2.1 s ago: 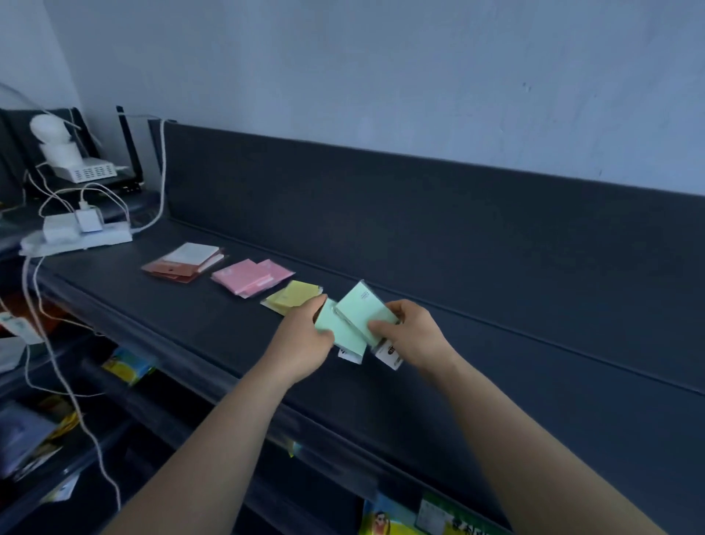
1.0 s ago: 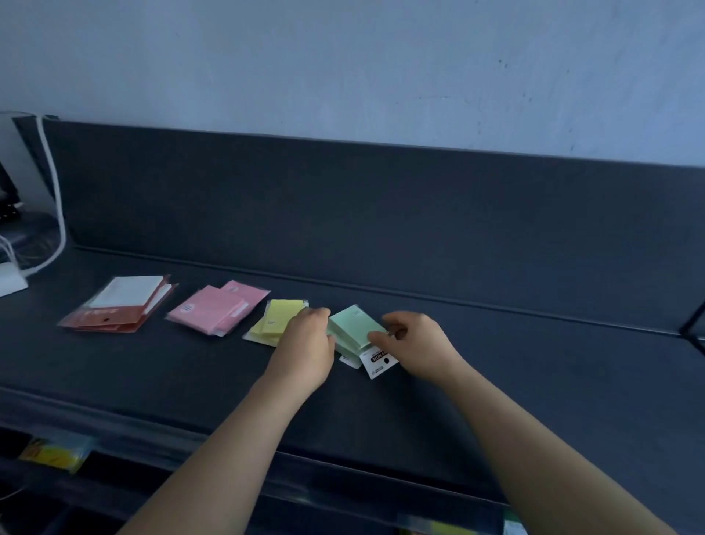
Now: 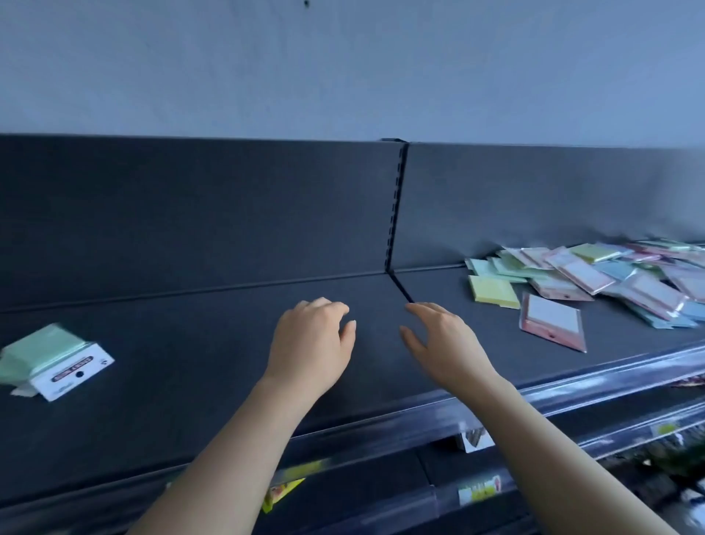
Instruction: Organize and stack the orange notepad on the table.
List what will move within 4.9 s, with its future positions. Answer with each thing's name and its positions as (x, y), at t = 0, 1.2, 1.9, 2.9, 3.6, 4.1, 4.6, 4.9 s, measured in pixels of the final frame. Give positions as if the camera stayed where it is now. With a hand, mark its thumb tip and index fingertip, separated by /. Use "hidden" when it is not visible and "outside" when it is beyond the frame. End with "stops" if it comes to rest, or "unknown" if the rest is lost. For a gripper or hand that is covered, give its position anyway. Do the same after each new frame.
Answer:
yellow notepad: (493, 291) (498, 300) (480, 298) (247, 350) outside outside outside outside
red and white notepad: (553, 322) (558, 316) (553, 326) (357, 348) (25, 368) (0, 315) outside outside
left hand: (352, 312)/(348, 300) (487, 289)/(477, 297) (486, 303)/(464, 280) (220, 354)/(222, 347) outside outside outside outside
right hand: (402, 322)/(405, 299) (538, 323)/(541, 297) (524, 334)/(542, 306) (349, 311)/(342, 300) (114, 314)/(107, 298) (73, 278)/(68, 266) outside outside

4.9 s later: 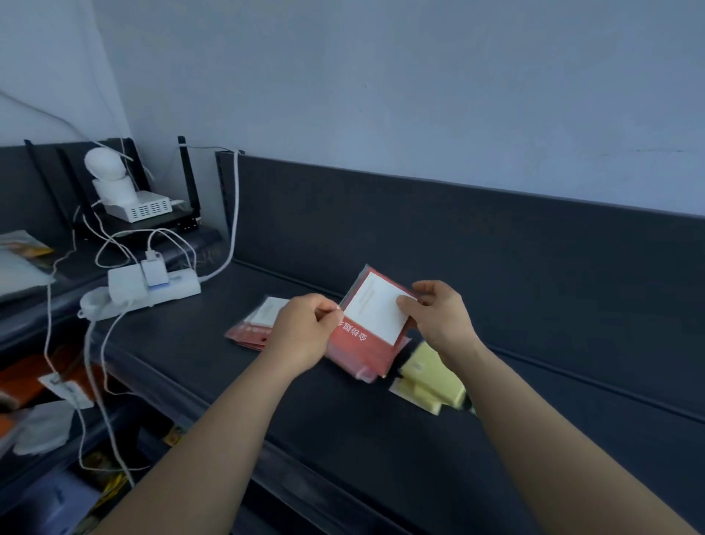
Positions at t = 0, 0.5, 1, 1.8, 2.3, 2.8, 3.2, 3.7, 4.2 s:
red and white notepad: (372, 318) (284, 314) (277, 323) stops
left hand: (338, 310)/(342, 309) (249, 309)/(252, 308) (244, 317)/(245, 318) (450, 370)/(449, 356) outside outside outside unknown
right hand: (402, 298)/(413, 286) (314, 302)/(320, 296) (309, 311)/(311, 310) (501, 402)/(502, 377) outside unknown

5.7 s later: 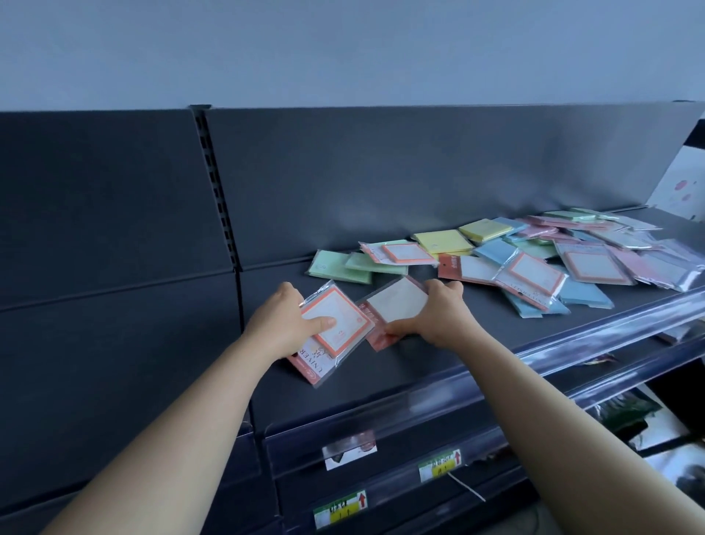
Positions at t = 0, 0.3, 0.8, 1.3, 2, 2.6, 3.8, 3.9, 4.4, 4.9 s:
orange-bordered notepad: (331, 329) (326, 320) (257, 314) outside outside outside outside stops
red and white notepad: (393, 309) (404, 304) (342, 286) (142, 341) outside outside outside outside outside outside
left hand: (334, 318)/(300, 305) (314, 305)/(304, 294) (221, 302)/(220, 293) outside outside outside outside unknown
right hand: (385, 326)/(421, 294) (419, 306)/(429, 288) (363, 282)/(359, 277) (173, 318)/(167, 315) outside outside outside outside outside outside

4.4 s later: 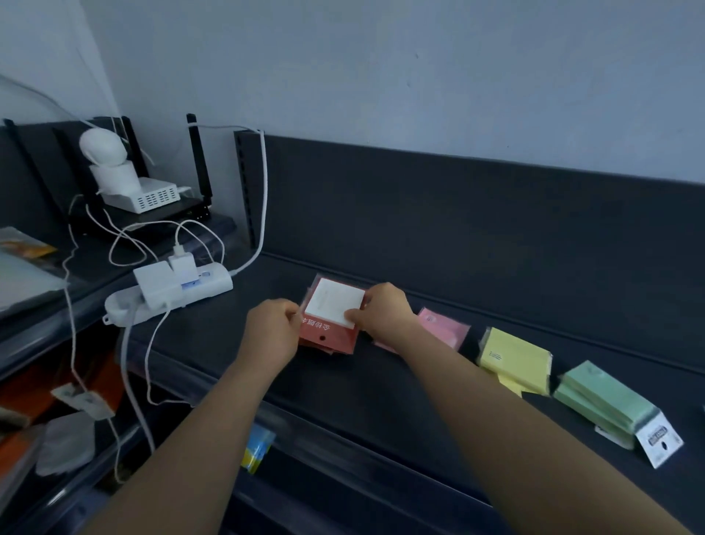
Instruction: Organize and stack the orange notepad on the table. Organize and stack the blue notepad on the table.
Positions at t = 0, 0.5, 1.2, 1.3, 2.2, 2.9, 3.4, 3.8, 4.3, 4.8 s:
left hand: (295, 312)/(301, 316) (337, 305)/(334, 303) (651, 406)/(630, 388) outside outside outside outside outside outside outside
right hand: (349, 314)/(361, 314) (389, 310)/(387, 312) outside/(696, 396) outside outside outside outside outside outside outside

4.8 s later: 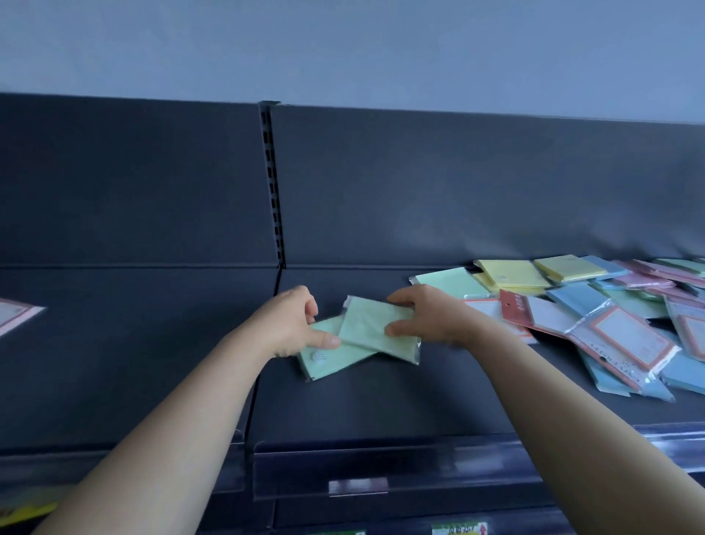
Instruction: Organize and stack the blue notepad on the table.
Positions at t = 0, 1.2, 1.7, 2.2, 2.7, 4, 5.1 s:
green notepad with small logo: (332, 351) (5, 319) outside outside outside outside outside
plain green notepad: (380, 328) (109, 289) outside outside outside outside outside
orange-bordered notepad: (497, 315) (497, 315) (497, 315) (497, 315) (497, 315) (497, 315) (476, 316)
left hand: (340, 341)/(315, 313) outside outside outside outside (25, 318)/(44, 319) (408, 293)/(422, 285)
right hand: (385, 328)/(385, 310) (105, 287)/(113, 278) outside outside outside (126, 334)/(162, 320) (474, 327)/(477, 330)

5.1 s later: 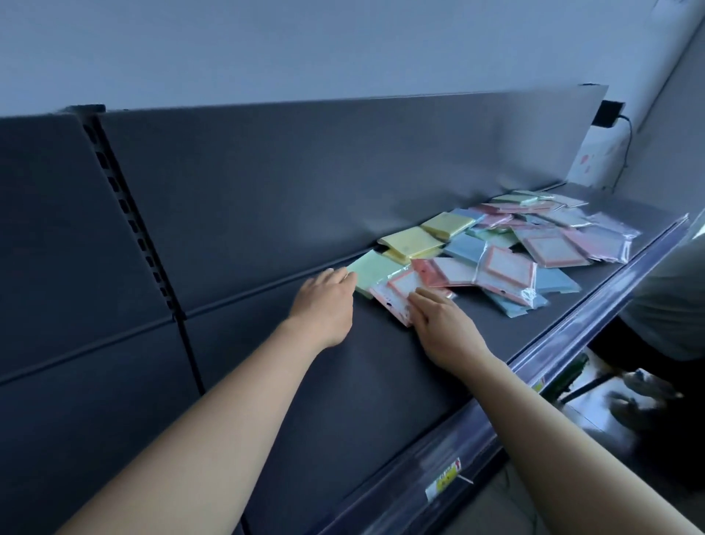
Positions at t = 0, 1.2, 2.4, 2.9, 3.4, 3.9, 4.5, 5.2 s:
green notepad with small logo: (371, 270) (321, 312) hidden hidden hidden hidden hidden hidden
orange-bordered notepad: (404, 292) (401, 331) outside outside outside hidden hidden hidden
left hand: (342, 295)/(350, 281) (320, 327)/(289, 313) unknown
right hand: (414, 305)/(413, 305) (388, 342)/(396, 281) outside outside outside unknown

